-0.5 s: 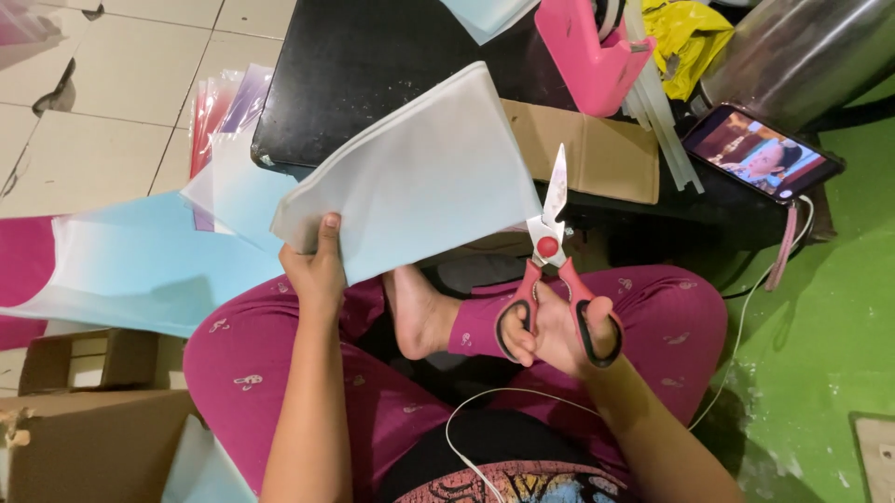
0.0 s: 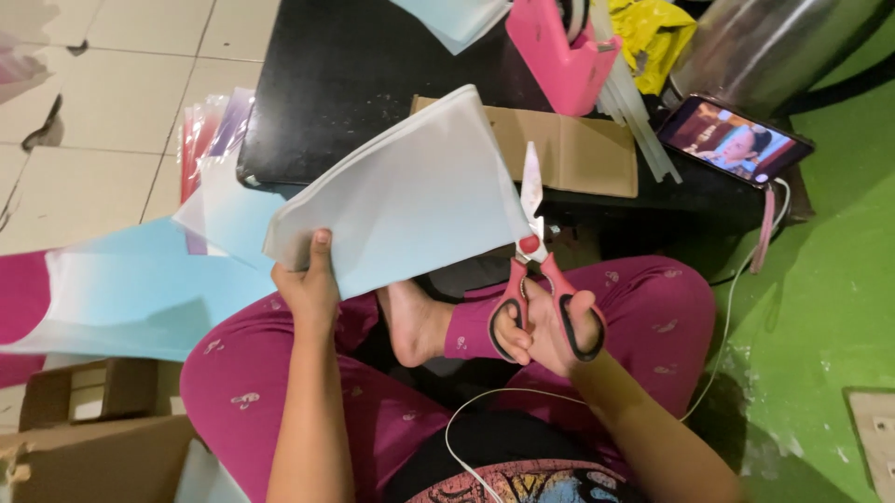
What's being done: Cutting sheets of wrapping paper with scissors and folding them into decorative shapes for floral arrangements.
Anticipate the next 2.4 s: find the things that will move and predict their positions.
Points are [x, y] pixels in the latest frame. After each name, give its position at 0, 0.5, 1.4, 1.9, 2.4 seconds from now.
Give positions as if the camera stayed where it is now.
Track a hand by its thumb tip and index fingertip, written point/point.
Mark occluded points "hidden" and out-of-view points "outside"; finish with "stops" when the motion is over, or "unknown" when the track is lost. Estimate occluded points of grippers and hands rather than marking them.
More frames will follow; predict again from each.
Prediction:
folded white and pale blue wrapping paper: [406, 198] [420, 200] [450, 232] [419, 214] [422, 209]
red-handled scissors: [530, 247] [533, 247] [569, 208] [521, 139] [512, 132]
left hand: [324, 230]/[322, 239] [337, 230]/[334, 240] [362, 241]/[359, 250] [343, 244]/[340, 252] [344, 243]/[339, 251]
right hand: [611, 287]/[516, 302] [575, 288]/[526, 289] [600, 246]/[571, 184] [538, 178]/[560, 158] [513, 172]/[514, 172]

